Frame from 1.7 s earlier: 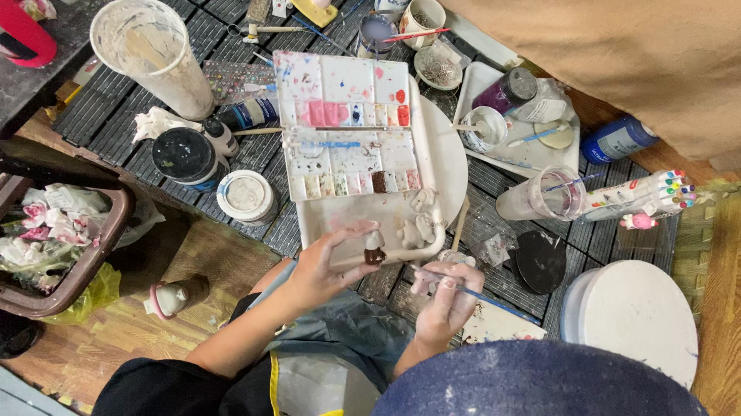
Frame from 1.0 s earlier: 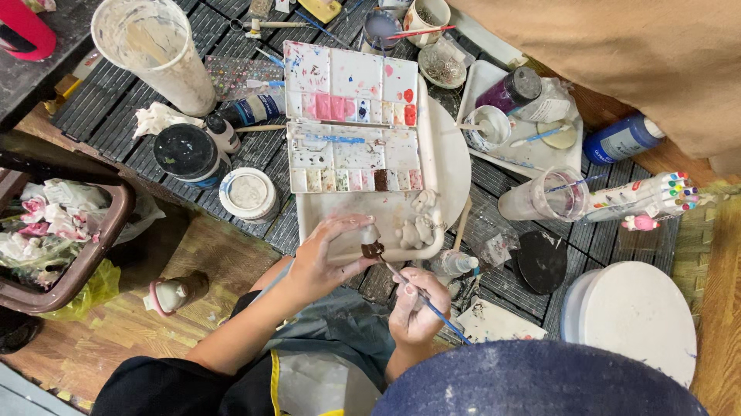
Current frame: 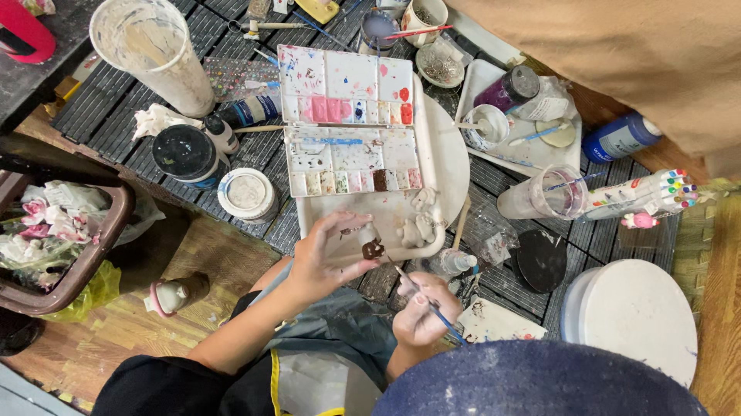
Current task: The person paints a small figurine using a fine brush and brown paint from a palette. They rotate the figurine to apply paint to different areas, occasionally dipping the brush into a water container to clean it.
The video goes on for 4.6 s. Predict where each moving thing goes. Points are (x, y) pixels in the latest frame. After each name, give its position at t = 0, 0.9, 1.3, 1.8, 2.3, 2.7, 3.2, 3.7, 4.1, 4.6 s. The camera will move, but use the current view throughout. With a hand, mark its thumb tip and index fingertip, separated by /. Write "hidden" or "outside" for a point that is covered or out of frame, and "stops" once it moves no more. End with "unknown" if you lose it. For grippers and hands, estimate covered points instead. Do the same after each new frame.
small brown and white clay figurine: (370, 243) (377, 249) (377, 250) (369, 240) (368, 240) (368, 239) (352, 232) (341, 226) (349, 227) (349, 230)
fine blue-handled paintbrush: (432, 307) (453, 280) (453, 280) (456, 294) (416, 302) (414, 303) (430, 271) (421, 216) (424, 287) (413, 288)
left hand: (375, 267)/(349, 214) (367, 263)/(367, 218) (371, 265)/(367, 217) (363, 256)/(351, 216) (366, 260)/(349, 218) (366, 260)/(348, 217) (354, 250)/(330, 212) (345, 242)/(321, 211) (354, 248)/(326, 214) (354, 253)/(324, 230)
right hand: (420, 294)/(431, 285) (436, 271)/(433, 261) (437, 272)/(436, 261) (444, 278)/(454, 273) (404, 290)/(409, 277) (407, 296)/(414, 285) (412, 251)/(419, 243) (400, 204)/(401, 199) (415, 274)/(415, 267) (396, 273)/(401, 265)

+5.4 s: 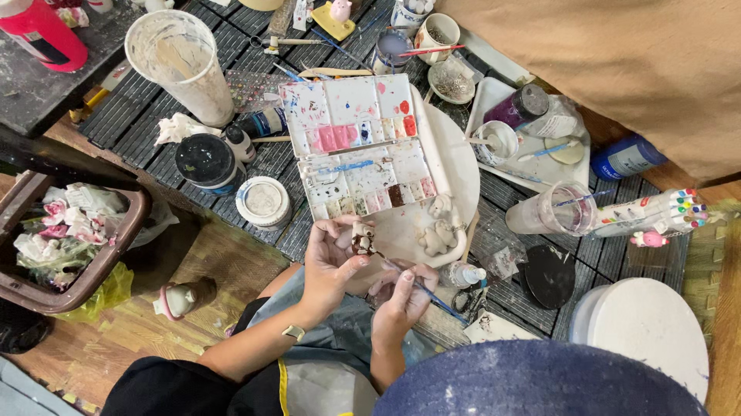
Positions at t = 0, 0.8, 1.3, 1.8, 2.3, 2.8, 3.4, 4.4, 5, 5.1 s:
small brown and white clay figurine: (362, 239) (366, 241) (367, 241) (367, 241) (368, 242) (368, 243) (364, 239) (369, 223) (377, 239) (375, 235)
fine blue-handled paintbrush: (426, 290) (432, 295) (433, 296) (436, 295) (431, 302) (428, 299) (457, 305) (424, 296) (421, 303) (419, 305)
left hand: (367, 259)/(339, 236) (372, 264)/(341, 237) (374, 264)/(342, 237) (375, 264)/(342, 236) (376, 265)/(342, 237) (375, 265)/(342, 238) (369, 260)/(340, 237) (352, 216)/(392, 216) (362, 234)/(386, 234) (358, 234)/(391, 234)
right hand: (410, 274)/(410, 269) (417, 280)/(422, 274) (415, 280)/(424, 273) (420, 277)/(426, 272) (411, 283)/(422, 277) (411, 282)/(420, 276) (449, 290)/(453, 284) (404, 281)/(417, 276) (401, 278)/(415, 273) (394, 280)/(407, 274)

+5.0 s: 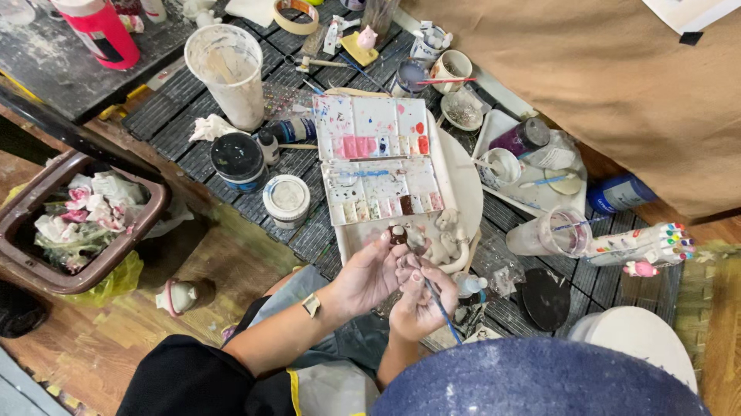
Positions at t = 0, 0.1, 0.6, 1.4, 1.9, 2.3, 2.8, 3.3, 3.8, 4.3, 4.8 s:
fine blue-handled paintbrush: (435, 297) (433, 298) (440, 298) (437, 307) (433, 308) (434, 308) (457, 305) (469, 304) (463, 291) (456, 295) (465, 300)
left hand: (383, 231)/(406, 233) (379, 231)/(409, 234) (386, 237)/(420, 234) (395, 251)/(415, 235) (401, 246)/(410, 235) (393, 250)/(407, 236) (394, 261)/(370, 233) (392, 253)/(369, 231) (399, 244)/(375, 222) (399, 255)/(374, 234) (387, 265)/(370, 238)
right hand: (418, 273)/(431, 269) (411, 273)/(424, 269) (426, 283)/(436, 277) (425, 292)/(436, 286) (416, 289)/(428, 281) (426, 293)/(435, 286) (449, 291)/(458, 285) (457, 286)/(456, 281) (453, 266)/(457, 260) (440, 268)/(439, 265) (441, 276)/(441, 270)

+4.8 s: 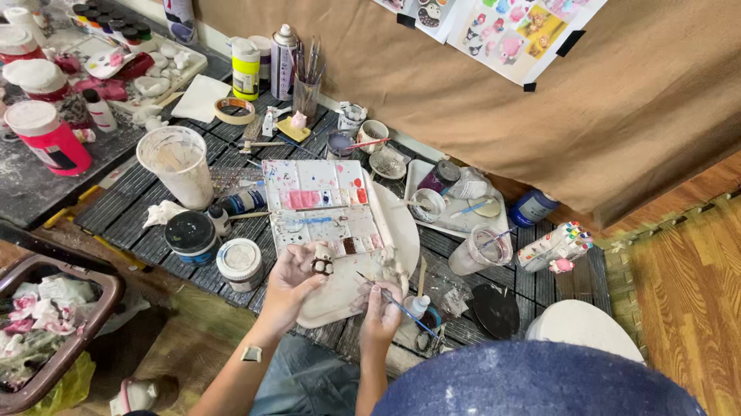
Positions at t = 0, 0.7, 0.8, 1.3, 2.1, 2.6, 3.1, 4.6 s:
left hand: (322, 281)/(305, 261) (322, 277)/(305, 259) (324, 275)/(305, 259) (329, 276)/(307, 260) (332, 280)/(311, 260) (332, 279)/(311, 260) (334, 282)/(313, 259) (338, 278)/(321, 253)

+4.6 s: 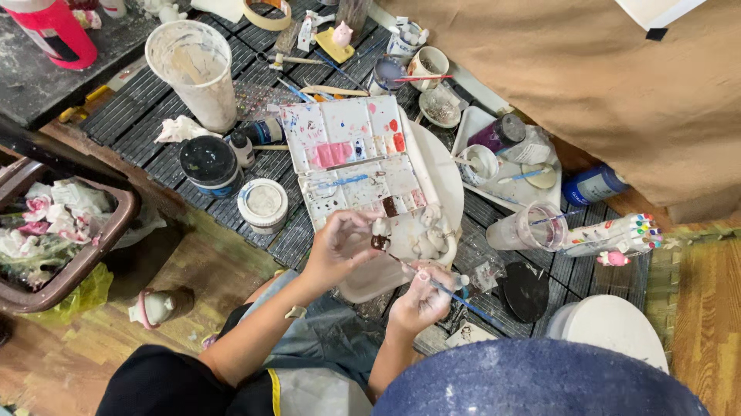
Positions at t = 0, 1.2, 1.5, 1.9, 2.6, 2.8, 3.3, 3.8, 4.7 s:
fine blue-handled paintbrush: (448, 292) (452, 242) (454, 242) (451, 242) (454, 241) (461, 277) (435, 296) (431, 295) (444, 293)
left hand: (379, 255)/(363, 224) (385, 257)/(376, 232) (386, 257)/(378, 230) (386, 256)/(378, 230) (388, 257)/(381, 230) stops
right hand: (426, 273)/(426, 269) (439, 239)/(433, 237) (441, 240)/(429, 236) (433, 241)/(425, 240) (437, 242)/(427, 241) (443, 263)/(432, 256) (415, 268)/(420, 263) (414, 263)/(417, 261) (428, 266)/(424, 263)

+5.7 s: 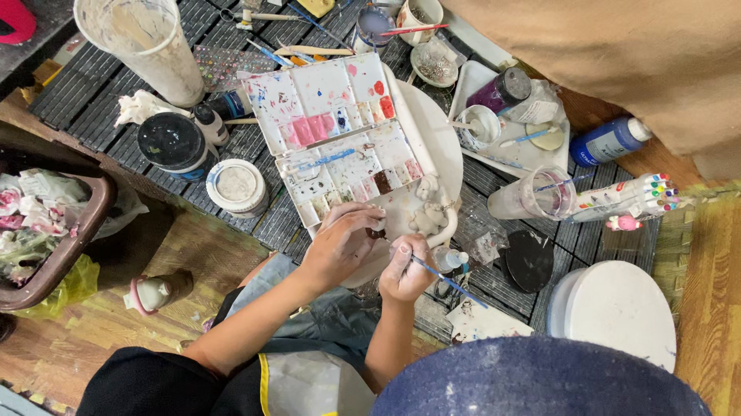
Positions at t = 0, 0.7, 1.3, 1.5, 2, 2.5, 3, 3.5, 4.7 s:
small brown and white clay figurine: (376, 229) (378, 227) (377, 228) (377, 228) (358, 225) (363, 234) (366, 232) (370, 235) (363, 253)
fine blue-handled paintbrush: (433, 272) (450, 266) (458, 292) (447, 278) (418, 279) (411, 272) (421, 273) (447, 278) (441, 245)
left hand: (371, 241)/(374, 223) (377, 247)/(372, 216) (376, 250)/(368, 217) (379, 249)/(363, 218) (354, 248)/(334, 210) (360, 258)/(346, 209) (364, 255)/(349, 216) (367, 251)/(352, 221) (362, 272)/(350, 241)
right hand: (406, 242)/(399, 241) (424, 248)/(411, 247) (444, 265)/(432, 256) (439, 252)/(423, 241) (405, 244)/(401, 233) (399, 235)/(396, 226) (416, 239)/(412, 221) (438, 260)/(420, 248) (415, 233)/(413, 228)

